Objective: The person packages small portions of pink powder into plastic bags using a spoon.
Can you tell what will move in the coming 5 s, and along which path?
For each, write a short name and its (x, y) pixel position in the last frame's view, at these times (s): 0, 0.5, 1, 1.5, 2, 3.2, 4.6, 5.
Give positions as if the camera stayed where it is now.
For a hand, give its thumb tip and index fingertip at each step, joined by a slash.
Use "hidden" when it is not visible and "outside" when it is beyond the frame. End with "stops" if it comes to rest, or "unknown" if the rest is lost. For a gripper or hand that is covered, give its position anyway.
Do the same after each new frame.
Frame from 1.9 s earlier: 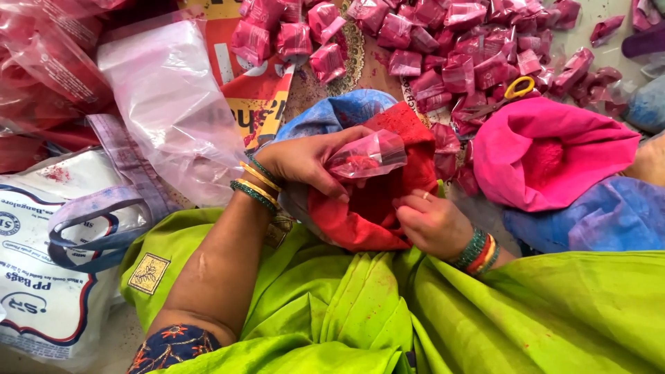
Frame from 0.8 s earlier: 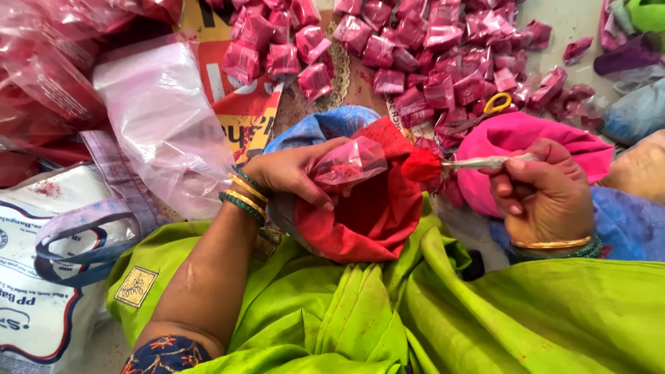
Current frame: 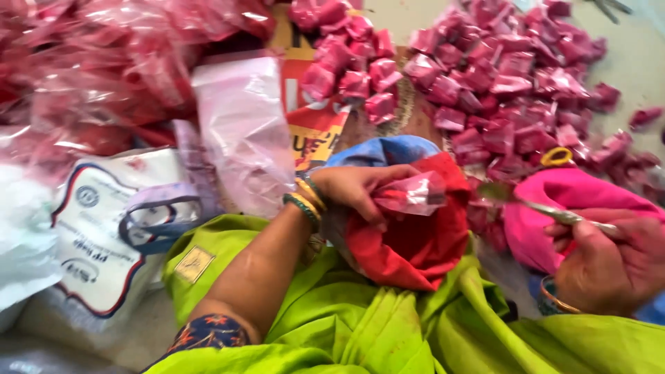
metal spoon: (540, 208) (471, 229) (424, 243) (463, 230) (507, 189) (422, 257) (438, 216) (532, 203)
right hand: (569, 229)/(566, 233) (417, 244)/(417, 241) (439, 244)/(438, 243) (506, 239)/(510, 241) (551, 202)/(558, 211) (430, 255)/(433, 256) (474, 257)/(475, 249) (562, 221)/(573, 220)

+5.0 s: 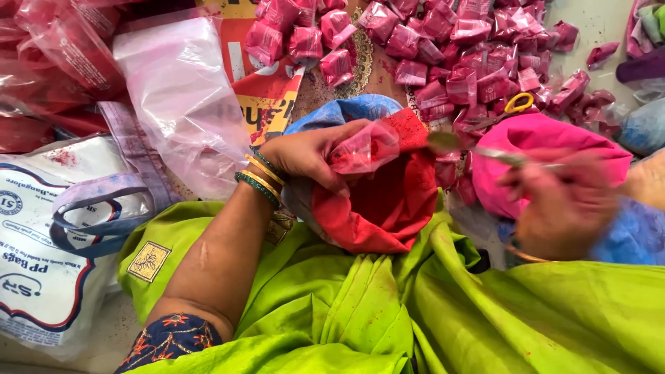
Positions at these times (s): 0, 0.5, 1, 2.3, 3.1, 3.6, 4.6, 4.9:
metal spoon: (490, 154) (400, 189) stops
small clear plastic bag with red powder: (364, 149) (373, 160) (414, 142) (390, 172) outside hidden hidden hidden
left hand: (342, 198)/(386, 139) (356, 204)/(401, 145) (383, 181)/(409, 148) (392, 188)/(401, 172) outside (212, 150)/(211, 146) (219, 103)/(207, 100) (207, 105)/(200, 105)
right hand: (521, 169)/(532, 167) (416, 202)/(420, 161) (453, 170)/(457, 158) (427, 204)/(413, 184) (470, 225)/(463, 202) (464, 222)/(456, 202) (461, 227)/(455, 211) (460, 231)/(453, 214)

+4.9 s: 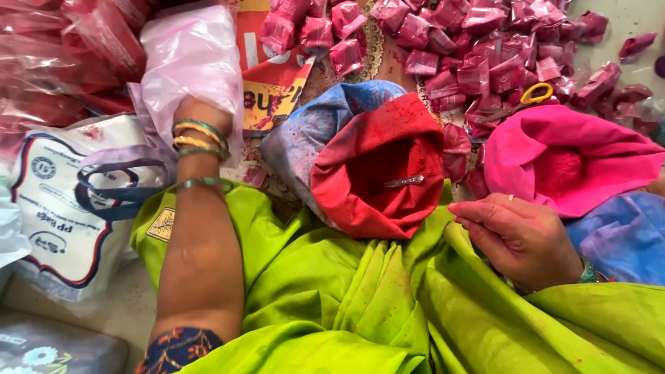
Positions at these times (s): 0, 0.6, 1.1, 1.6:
small empty clear plastic bag: hidden (257, 76) (437, 174) (437, 167)
left hand: (220, 96)/(215, 96) (271, 108)/(258, 118) (410, 184)/(418, 174) (413, 149)/(397, 149)
right hand: (466, 228)/(457, 210) (476, 228)/(469, 204) (492, 172)/(498, 165) (486, 175)/(502, 136)

